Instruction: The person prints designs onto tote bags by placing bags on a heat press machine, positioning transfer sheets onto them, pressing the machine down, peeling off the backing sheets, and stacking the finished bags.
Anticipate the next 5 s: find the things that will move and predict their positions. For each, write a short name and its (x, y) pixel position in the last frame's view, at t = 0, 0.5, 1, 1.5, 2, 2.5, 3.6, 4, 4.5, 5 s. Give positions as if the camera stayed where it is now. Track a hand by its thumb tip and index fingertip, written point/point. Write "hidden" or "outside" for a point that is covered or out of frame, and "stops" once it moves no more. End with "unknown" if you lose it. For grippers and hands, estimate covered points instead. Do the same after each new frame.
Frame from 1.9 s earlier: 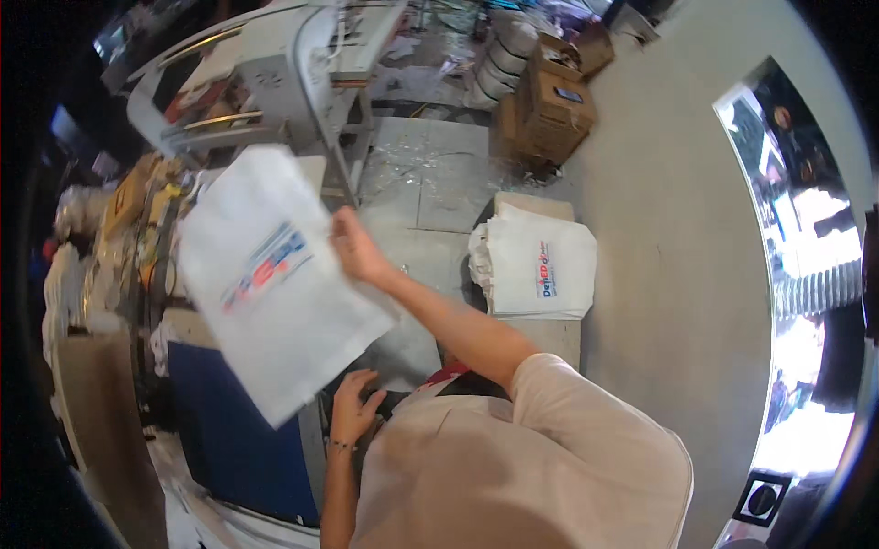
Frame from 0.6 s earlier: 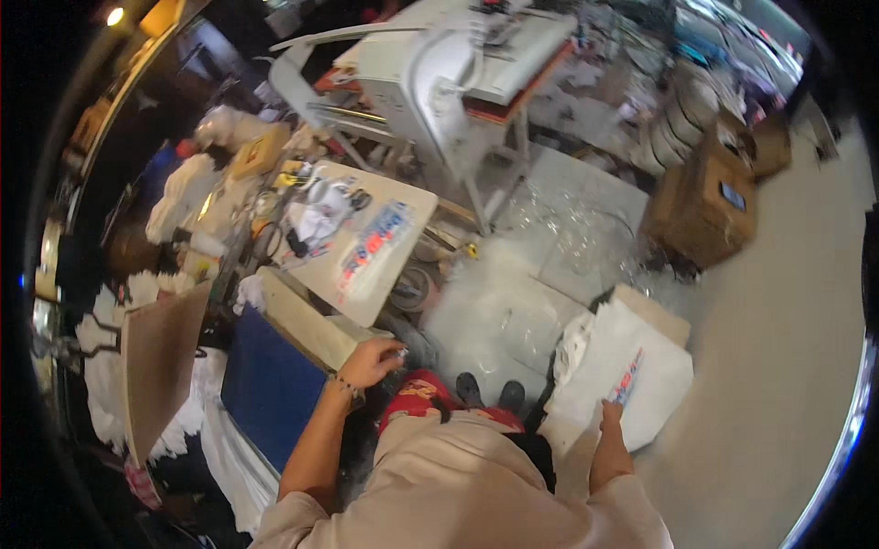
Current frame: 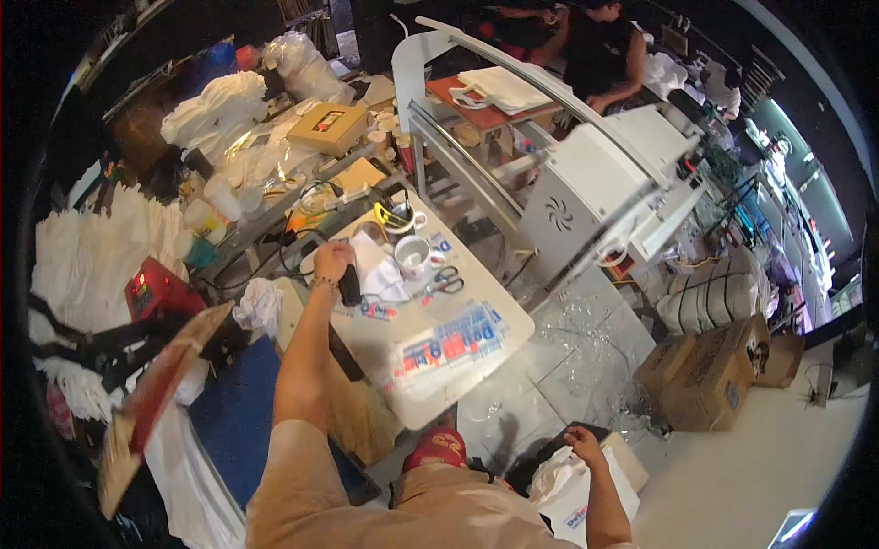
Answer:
white tote bag: (185, 487) (185, 487) (185, 487) (185, 487) (185, 487) (185, 487) (282, 455) (305, 443) (299, 433) (300, 436)
clear logo transfer sheet: (450, 346) (450, 346) (450, 346) (450, 346) (450, 346) (450, 346) (467, 349) (466, 351) (454, 324) (291, 425)
power plug with black cord: (330, 202) (363, 198) (355, 197) (335, 193) (331, 209) hidden hidden hidden hidden hidden
left hand: (376, 256)/(377, 255) (367, 198)/(364, 193) (358, 191)/(357, 191) (339, 198)/(337, 196) (406, 303)/(408, 301) (288, 474)/(284, 469) (340, 461)/(327, 451) (284, 495)/(273, 497) (272, 484)/(262, 483) (279, 487)/(269, 486)
right hand: (575, 445)/(578, 441) (570, 451)/(575, 448) (568, 447)/(571, 446) (561, 438)/(564, 435) (537, 428)/(540, 420) (486, 403)/(483, 390) (480, 365)/(469, 349) (480, 354)/(479, 344) (470, 328)/(473, 319) (307, 431)/(285, 419)

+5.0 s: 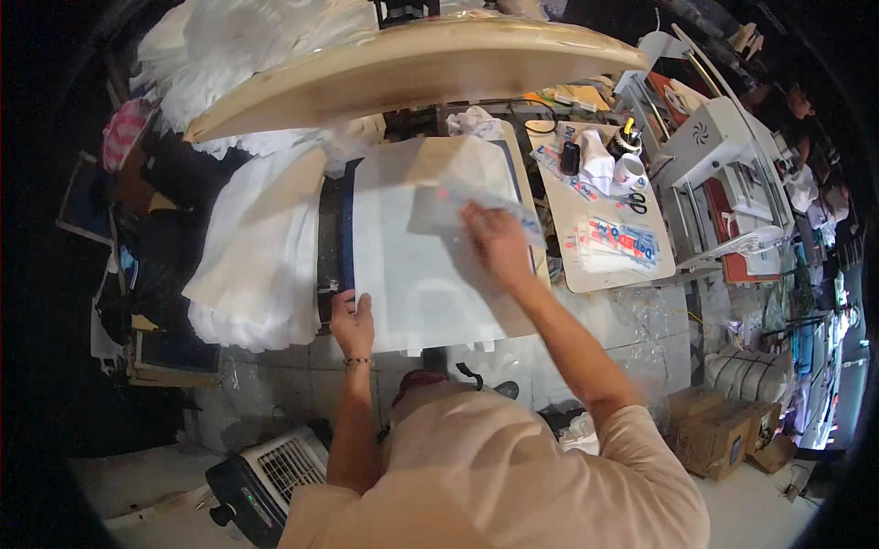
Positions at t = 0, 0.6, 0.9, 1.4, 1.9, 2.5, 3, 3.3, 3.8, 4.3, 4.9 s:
clear logo transfer sheet: (488, 213) (430, 233) (437, 229) hidden hidden hidden hidden hidden hidden hidden hidden
heat press upper platen with handle: (412, 71) (412, 71) (421, 79) (446, 214) (452, 248) (436, 240) stops
left hand: (363, 299)/(349, 293) (337, 21)/outside outside (271, 7)/outside (462, 391)/(454, 362) (428, 268)/(415, 260) (434, 219)/(408, 205) stops
right hand: (476, 234)/(468, 209) (439, 259)/(441, 233) (434, 256)/(437, 231) (436, 328)/(436, 320) (423, 399)/(425, 361) (432, 349)/(444, 340) (412, 371)/(434, 359) (410, 371)/(431, 361) (412, 370)/(431, 358) (412, 377)/(432, 364) (409, 373)/(447, 373)

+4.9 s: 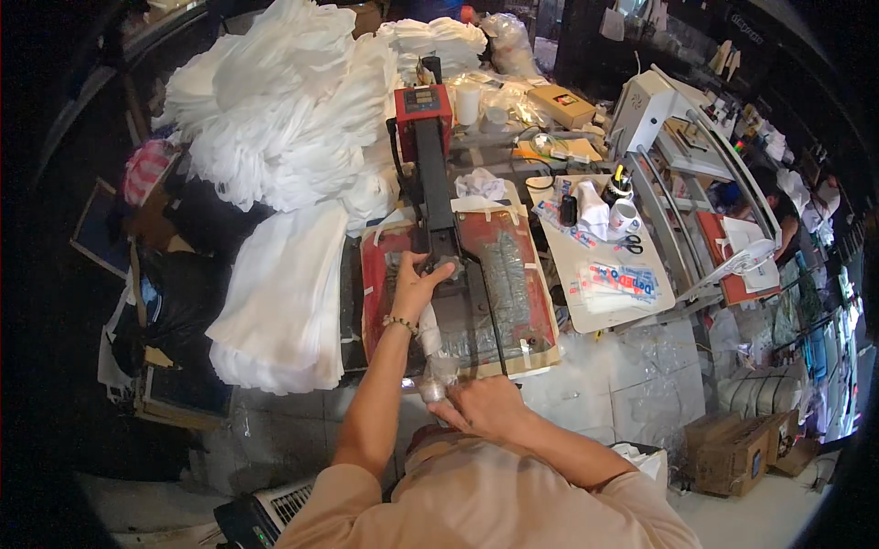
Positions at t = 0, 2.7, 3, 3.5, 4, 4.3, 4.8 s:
clear logo transfer sheet: hidden (444, 289) (444, 289) (449, 292) (462, 314) (471, 358) hidden
heat press upper platen with handle: (457, 291) (431, 141) stops
left hand: (451, 266)/(428, 257) outside (404, 287)/(402, 275) (409, 297)/(407, 290) (451, 327)/(452, 326) (472, 353)/(473, 353) (513, 413)/(516, 401)
right hand: (434, 406)/(468, 408) (498, 351)/(507, 319) (497, 333)/(507, 299) (499, 333)/(513, 297) (498, 334)/(512, 300) (498, 331)/(510, 299) (528, 287)/(535, 287)

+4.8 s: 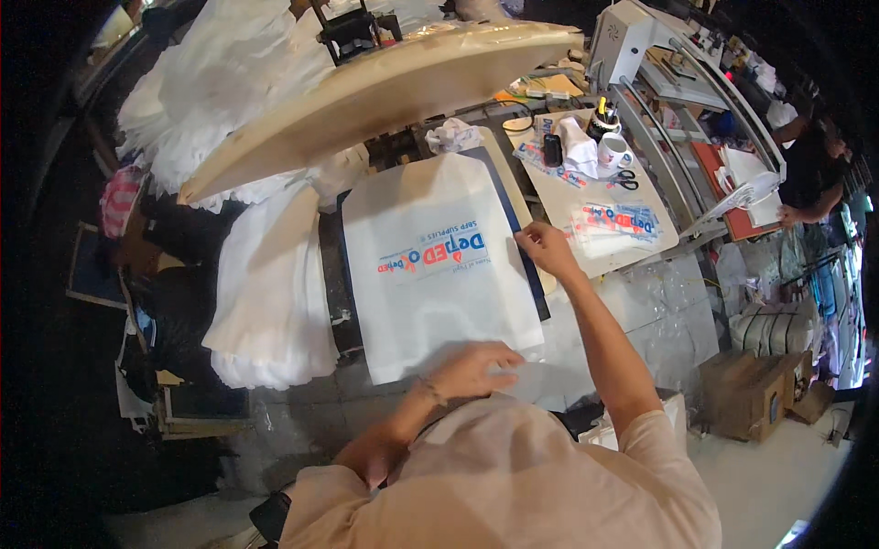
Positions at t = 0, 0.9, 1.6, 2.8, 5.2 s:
white tote bag: (437, 268) (676, 344) (644, 460) (659, 435) (659, 435)
white tote bag: (269, 285) (303, 283) (452, 269) (441, 260) (449, 309)
heat press upper platen with handle: (378, 99) (378, 99) (378, 99) (378, 99) (409, 243)
left hand: (513, 379)/(516, 365) (330, 267)/(312, 249) (476, 258)/(471, 243) (361, 282)/(356, 283) unknown
right hand: (515, 238)/(524, 237) (666, 379)/(674, 374) (612, 467)/(613, 479) (621, 246)/(623, 243) (445, 371)/(446, 362)

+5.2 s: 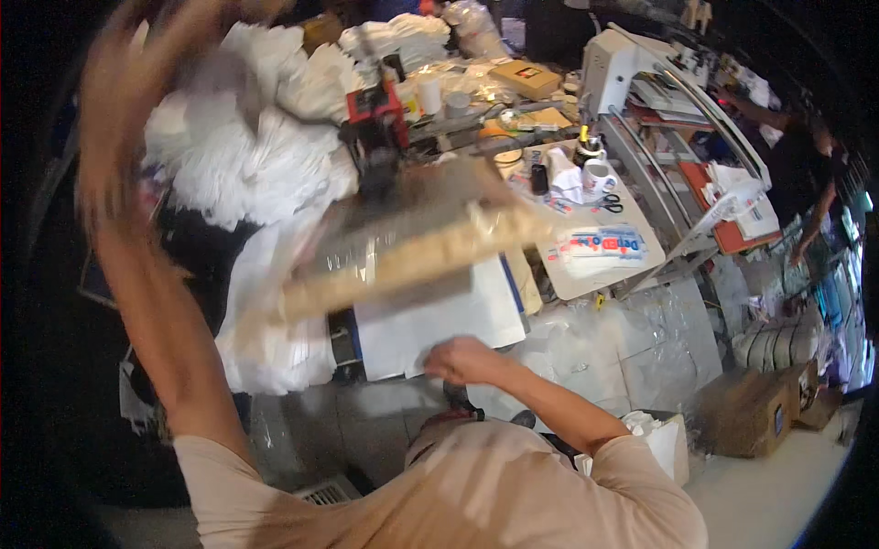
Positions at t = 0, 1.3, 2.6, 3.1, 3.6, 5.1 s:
heat press upper platen with handle: (396, 247) (423, 274) (429, 269) (429, 268) (429, 271) hidden
left hand: (173, 27)/(151, 10) (418, 253)/(406, 248) (419, 248)/(397, 244) (419, 250)/(399, 246) (416, 245)/(396, 237) (397, 293)/(389, 282)
right hand: (431, 375)/(433, 368) (422, 380)/(442, 370) (413, 383)/(438, 375) (412, 383)/(437, 375) (400, 380)/(446, 384) unknown

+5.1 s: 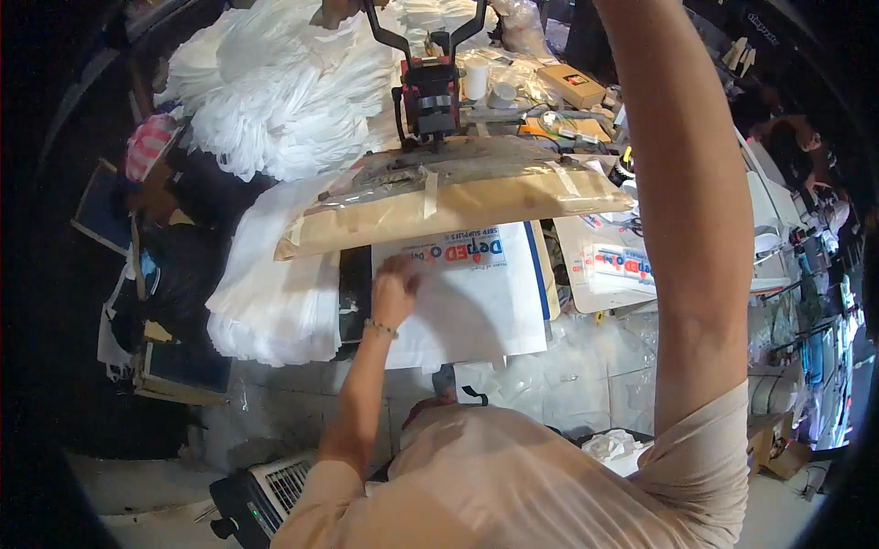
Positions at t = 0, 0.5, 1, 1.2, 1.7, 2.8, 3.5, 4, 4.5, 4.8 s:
white tote bag: (460, 295) (460, 295) (460, 295) (460, 295) (460, 295) (476, 270) (650, 447) (608, 499) (684, 466) (684, 466)
white tote bag: (272, 281) (272, 281) (272, 281) (272, 281) (272, 281) (294, 254) (322, 212) (350, 246) (419, 265) (425, 281)
clear logo transfer sheet: (456, 251) (456, 251) (457, 249) (467, 242) (479, 244) hidden hidden hidden hidden hidden
left hand: (420, 279)/(413, 266) (407, 262)/(399, 241) (421, 264)/(418, 262) (437, 264)/(438, 264) (454, 254)/(449, 257) (319, 268)/(300, 256) (298, 224)/(286, 199) (398, 227)/(387, 216) (383, 299)/(358, 278) (367, 339)/(349, 334)

